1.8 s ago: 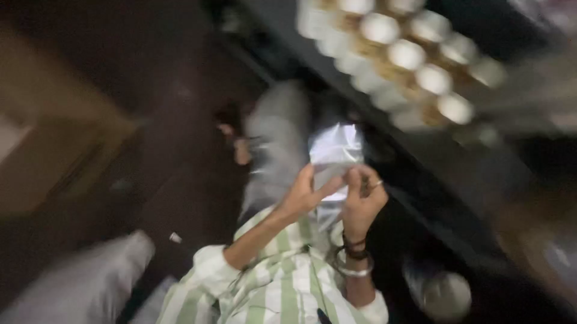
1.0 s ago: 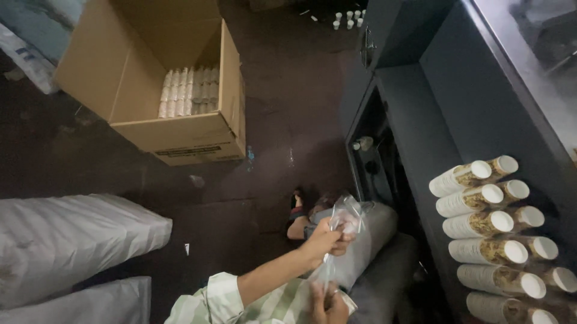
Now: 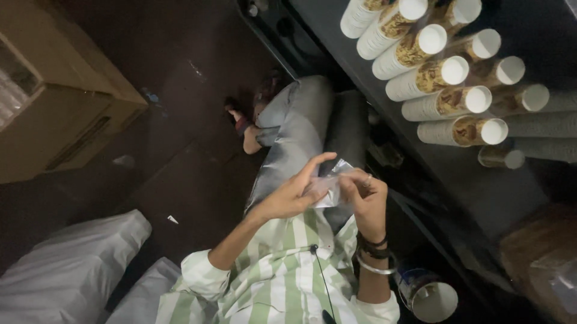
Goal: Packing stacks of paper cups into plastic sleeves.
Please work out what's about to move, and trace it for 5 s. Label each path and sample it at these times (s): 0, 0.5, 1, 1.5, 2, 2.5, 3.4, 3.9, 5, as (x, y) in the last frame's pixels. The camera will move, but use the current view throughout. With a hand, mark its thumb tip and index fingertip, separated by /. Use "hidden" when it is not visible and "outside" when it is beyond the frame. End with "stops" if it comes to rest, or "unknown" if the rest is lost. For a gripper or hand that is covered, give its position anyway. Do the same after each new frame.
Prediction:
bundle of clear plastic sleeves: (330, 186) (309, 171) (264, 161) (250, 142) (284, 138) (263, 161) (400, 169) (344, 155) (138, 168)
clear plastic sleeve: hidden (345, 180) (336, 172) (315, 213) (309, 151) (303, 178) (432, 159) (325, 190) outside
short stack of paper cups: (462, 131) (462, 131) (462, 131) (462, 131) (462, 131) (462, 131) (453, 140) (325, 189) outside
left hand: (325, 193)/(331, 155) (320, 185)/(323, 175) (285, 155)/(281, 142) (273, 145)/(273, 147) (298, 176)/(311, 164) (308, 179)/(306, 181) (427, 141)/(430, 133) (361, 167)/(362, 169) (125, 143)/(134, 128)
right hand: (342, 180)/(338, 179) (374, 173)/(364, 185) (397, 175)/(385, 175) (407, 241)/(387, 233) (321, 178)/(315, 182) (344, 185)/(334, 195) (469, 145)/(480, 133) (370, 176)/(354, 171) (360, 156)/(350, 153)

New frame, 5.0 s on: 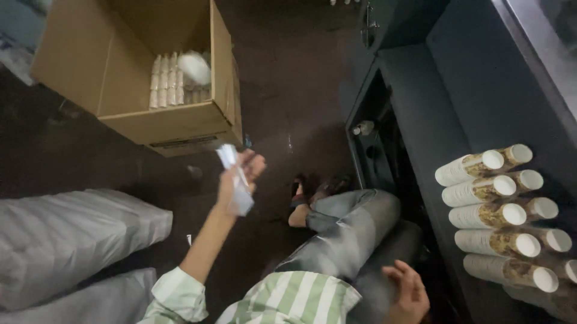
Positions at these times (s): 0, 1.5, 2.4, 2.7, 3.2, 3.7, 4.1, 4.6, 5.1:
bundle of clear plastic sleeves: (236, 180) (383, 272) (364, 261) (364, 248) (356, 247) (341, 273) (319, 240) (308, 250) (324, 288)
clear plastic sleeve: hidden hidden hidden hidden hidden (371, 282) (354, 253) (344, 278) (312, 281)
left hand: (242, 159)/(253, 153) (373, 270)/(375, 271) (336, 238)/(343, 231) (348, 249)/(353, 236) (359, 251)/(360, 253) (339, 277)/(345, 262) (357, 274)/(357, 272) (352, 276)/(348, 278) (330, 303)/(328, 292)
right hand: (410, 270)/(399, 263) (409, 284)/(403, 280) (405, 286)/(408, 282) (396, 294)/(400, 293) (393, 291)/(407, 273) (414, 295)/(412, 294) (392, 281)/(387, 272) (391, 290)/(377, 291) (339, 312)/(330, 297)

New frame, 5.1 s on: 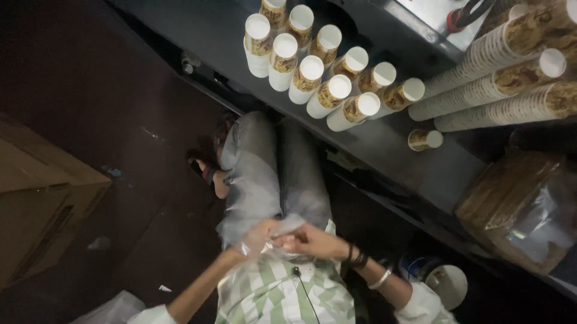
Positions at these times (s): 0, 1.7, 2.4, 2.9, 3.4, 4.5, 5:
bundle of clear plastic sleeves: (275, 232) (266, 210) (121, 253) (244, 204) (275, 184) (247, 181) (248, 205)
short stack of paper cups: (353, 112) (287, 223) outside hidden hidden hidden hidden
clear plastic sleeve: (257, 241) (285, 213) outside hidden hidden hidden hidden
left hand: (286, 238)/(281, 230) (276, 218)/(272, 195) (88, 227)/(101, 213) (232, 177)/(254, 171) (281, 195)/(289, 186) (281, 196)/(280, 187) (289, 206)/(289, 207)
right hand: (288, 246)/(279, 237) (319, 168)/(308, 177) (354, 217)/(335, 196) unknown

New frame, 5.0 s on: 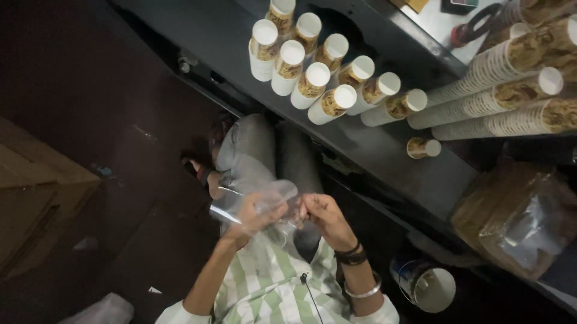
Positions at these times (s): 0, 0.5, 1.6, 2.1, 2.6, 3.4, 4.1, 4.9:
bundle of clear plastic sleeves: (243, 205) (268, 251) (265, 195) (240, 207) (256, 196) (281, 179) stops
short stack of paper cups: (332, 104) (332, 104) (266, 252) (263, 252) hidden hidden hidden hidden
clear plastic sleeve: (281, 209) (292, 246) (270, 241) (264, 246) hidden hidden hidden hidden
tall stack of paper cups: (509, 121) (509, 121) (509, 121) (509, 121) (509, 121) (514, 116) (501, 138) (527, 126)
left hand: (285, 208)/(284, 209) (293, 239)/(301, 233) (281, 206)/(280, 200) (257, 217)/(261, 208) unknown
right hand: (307, 200)/(300, 212) (308, 254)/(302, 247) (272, 236)/(266, 239) (272, 213)/(266, 195) (452, 168)/(428, 171) (557, 110)/outside (472, 133)/(502, 138) (487, 135)/(535, 131)

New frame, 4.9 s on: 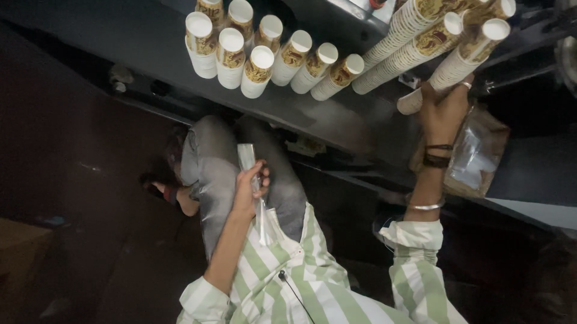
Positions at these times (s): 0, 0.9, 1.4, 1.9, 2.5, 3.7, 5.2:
tall stack of paper cups: (455, 66) (328, 88) (297, 65) (364, 66) (307, 97) (311, 88) (300, 96)
right hand: (423, 83)/(460, 68) (304, 110)/(319, 91) (273, 89)/(290, 68) (314, 87)/(359, 46) (287, 110)/(310, 95) (301, 92)/(322, 65) (386, 75)/(437, 63)

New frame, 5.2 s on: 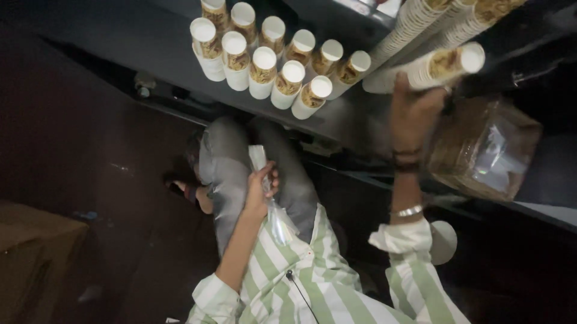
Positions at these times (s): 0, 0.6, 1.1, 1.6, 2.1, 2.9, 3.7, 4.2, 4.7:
bundle of clear plastic sleeves: (266, 184) (266, 181) (265, 182) (266, 183) (270, 183) (261, 203) (237, 184) (238, 187) (239, 181)
medium stack of paper cups: (426, 69) (354, 92) (372, 81) (365, 120) (363, 119) (356, 124) stops
clear plastic sleeve: hidden hidden hidden hidden hidden hidden (292, 161) (253, 200) (267, 201)
left hand: (268, 165)/(272, 164) (268, 165)/(273, 163) (268, 165)/(272, 164) (270, 166)/(274, 164) (264, 161)/(277, 162) (263, 207)/(265, 203) (257, 197)/(259, 192) (260, 199)/(266, 195) (253, 188)/(252, 186)
right hand: (400, 75)/(455, 62) (327, 113)/(347, 96) (339, 105)/(361, 84) (347, 129)/(366, 119) (342, 130)/(371, 111) (263, 184)/(266, 180) (327, 124)/(321, 121) (271, 177)/(269, 177) (284, 186)/(287, 191)

